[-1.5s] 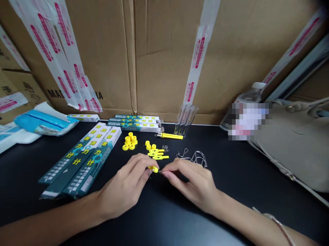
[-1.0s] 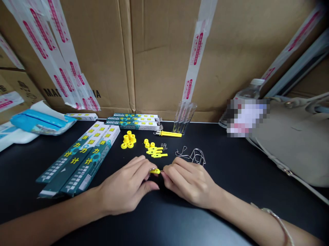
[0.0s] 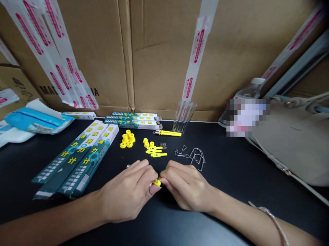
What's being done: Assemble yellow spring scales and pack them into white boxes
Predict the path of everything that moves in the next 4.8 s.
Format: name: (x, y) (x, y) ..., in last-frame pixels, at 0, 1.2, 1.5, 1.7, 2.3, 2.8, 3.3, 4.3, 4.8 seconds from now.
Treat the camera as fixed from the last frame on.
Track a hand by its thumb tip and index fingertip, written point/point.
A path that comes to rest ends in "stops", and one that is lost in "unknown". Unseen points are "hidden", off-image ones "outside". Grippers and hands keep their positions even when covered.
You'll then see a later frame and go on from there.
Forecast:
yellow scale rod with spring and cap: (156, 182) (148, 168) (146, 168) (145, 167) (146, 161) (145, 152) (143, 151) (136, 148) (138, 154)
metal wire hook: (151, 189) (159, 163) (159, 163) (162, 157) (165, 163) (167, 167) (169, 163) (149, 174) (132, 180)
left hand: (158, 184)/(155, 189) (153, 167)/(151, 164) (151, 167)/(148, 168) (149, 166)/(147, 164) (148, 163)/(150, 160) (148, 151)/(143, 140) (149, 150)/(154, 151) (138, 140)/(141, 146) (141, 143)/(145, 149)
right hand: (164, 179)/(162, 187) (161, 166)/(155, 160) (164, 162)/(156, 162) (165, 159)/(159, 157) (164, 158)/(160, 162) (155, 169)/(157, 173) (156, 163)/(156, 168) (153, 173)/(149, 176) (169, 147)/(164, 154)

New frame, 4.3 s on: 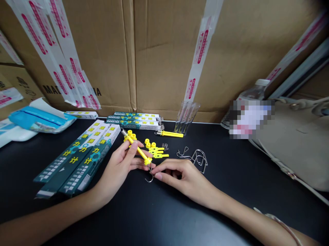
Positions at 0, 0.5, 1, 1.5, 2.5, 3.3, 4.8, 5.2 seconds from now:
yellow scale rod with spring and cap: (138, 148) (139, 155) (142, 158) (145, 161) (133, 166) (132, 196) (127, 211) (138, 190)
metal wire hook: (151, 175) (134, 181) (130, 185) (132, 189) (123, 193) (134, 199) (126, 219) (127, 230)
flat yellow plastic hanger piece: (161, 156) (161, 156) (161, 156) (161, 156) (162, 156) (164, 155) (160, 162) (162, 165)
left hand: (140, 140)/(143, 146) (143, 143)/(147, 150) (149, 148)/(150, 149) (154, 155)/(148, 145) (141, 143)/(148, 150) (150, 156)/(154, 163) (152, 160)/(148, 180) (152, 159)/(152, 182)
right hand: (155, 174)/(151, 178) (171, 148)/(166, 155) (179, 140)/(174, 140) (183, 141)/(178, 141) (169, 157)/(165, 152) (168, 159)/(165, 155) (165, 167)/(155, 162) (163, 167)/(155, 165)

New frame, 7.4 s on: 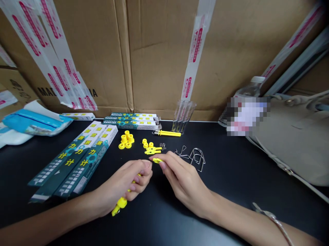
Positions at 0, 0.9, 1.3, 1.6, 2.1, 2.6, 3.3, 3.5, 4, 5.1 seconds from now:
yellow scale rod with spring and cap: (129, 191) (128, 191) (129, 189) (130, 190) (132, 189) (131, 189) (131, 190) (131, 189) (131, 189) (146, 176)
flat yellow plastic hanger piece: (158, 161) (155, 164) (155, 163) (154, 163) (154, 163) (155, 166) (155, 167) (155, 165) (165, 168) (170, 164)
left hand: (155, 170)/(142, 173) (153, 171)/(140, 178) (151, 170)/(139, 176) (153, 167)/(139, 175) (153, 172)/(138, 179) (153, 171)/(137, 179) (151, 168)/(137, 178) (152, 169)/(139, 179) (154, 172)/(142, 182) (153, 164)/(154, 174)
right hand: (162, 166)/(150, 162) (159, 169)/(149, 165) (161, 168)/(150, 164) (159, 168)/(150, 165) (159, 170)/(149, 166) (161, 172)/(150, 166) (159, 174)/(149, 168) (159, 171)/(149, 168) (155, 171)/(150, 171) (158, 163)/(155, 171)

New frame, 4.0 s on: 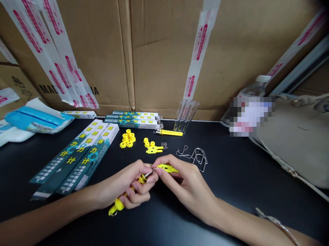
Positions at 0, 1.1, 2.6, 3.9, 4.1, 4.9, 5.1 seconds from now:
yellow scale rod with spring and cap: (133, 189) (147, 175) hidden (141, 165) (141, 165) (137, 173) (136, 173)
metal wire hook: (114, 213) hidden (119, 165) hidden hidden hidden hidden
flat yellow plastic hanger piece: (168, 168) (172, 163) (172, 170) (174, 165) (174, 165) stops
left hand: (156, 171)/(143, 182) (155, 163)/(156, 174) (157, 171)/(147, 190) (153, 167)/(156, 166) (152, 167)/(155, 165) (153, 170)/(154, 171) (153, 169)/(154, 169)
right hand: (157, 170)/(152, 171) (160, 162)/(157, 171) (158, 172)/(153, 180) (156, 166)/(154, 172) (156, 166)/(152, 171) (155, 165)/(154, 176) (155, 164)/(155, 177)

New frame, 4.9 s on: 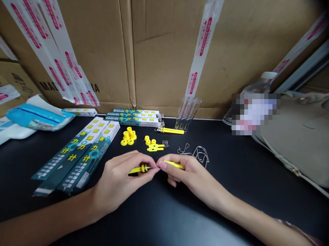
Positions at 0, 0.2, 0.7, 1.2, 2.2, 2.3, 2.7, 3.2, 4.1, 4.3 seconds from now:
yellow scale rod with spring and cap: (138, 170) (137, 170) (144, 168) (144, 169) (107, 174) (107, 172) (143, 167) (143, 167) (107, 174) (106, 174)
metal wire hook: hidden hidden hidden hidden (100, 179) (100, 175) (100, 172) (99, 175) stops
flat yellow plastic hanger piece: (174, 165) (174, 165) (173, 164) (172, 165) (172, 167) (172, 166) (165, 167) (164, 169) stops
left hand: (154, 167)/(155, 169) (154, 167)/(155, 167) (154, 168)/(157, 165) (155, 168)/(155, 168) (151, 170)/(152, 171) (150, 170)/(152, 171) (148, 168)/(149, 168) stops
right hand: (157, 163)/(155, 173) (157, 162)/(156, 174) (157, 164)/(155, 173) (156, 165)/(152, 172) (159, 165)/(152, 170) (159, 165)/(152, 170) (159, 165)/(155, 160) (158, 169)/(159, 172) (158, 169)/(161, 176) (157, 169)/(161, 177)

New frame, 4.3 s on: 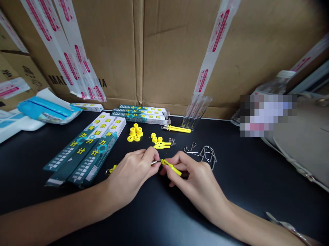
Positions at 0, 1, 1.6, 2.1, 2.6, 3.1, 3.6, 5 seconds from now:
yellow scale rod with spring and cap: (114, 168) (115, 169) (115, 169) (150, 165) (151, 164) (121, 161) (120, 166) (152, 163)
metal wire hook: (108, 171) (108, 174) (108, 175) (109, 173) (111, 167) (113, 162) (113, 170) (112, 164)
flat yellow plastic hanger piece: (172, 167) (169, 169) (169, 167) (169, 167) (170, 163) (171, 162) (172, 161) (171, 158)
left hand: (155, 164)/(157, 165) (154, 163)/(156, 164) (154, 163)/(156, 166) (153, 166)/(153, 169) (156, 165)/(157, 167) (155, 162)/(156, 167) (151, 157)/(152, 169) (158, 163)/(159, 162)
right hand: (165, 166)/(169, 174) (163, 167)/(165, 173) (163, 167)/(167, 174) (160, 168)/(164, 175) (162, 163)/(163, 156) (168, 164)/(160, 158) (167, 161)/(163, 162) (168, 160)/(167, 161)

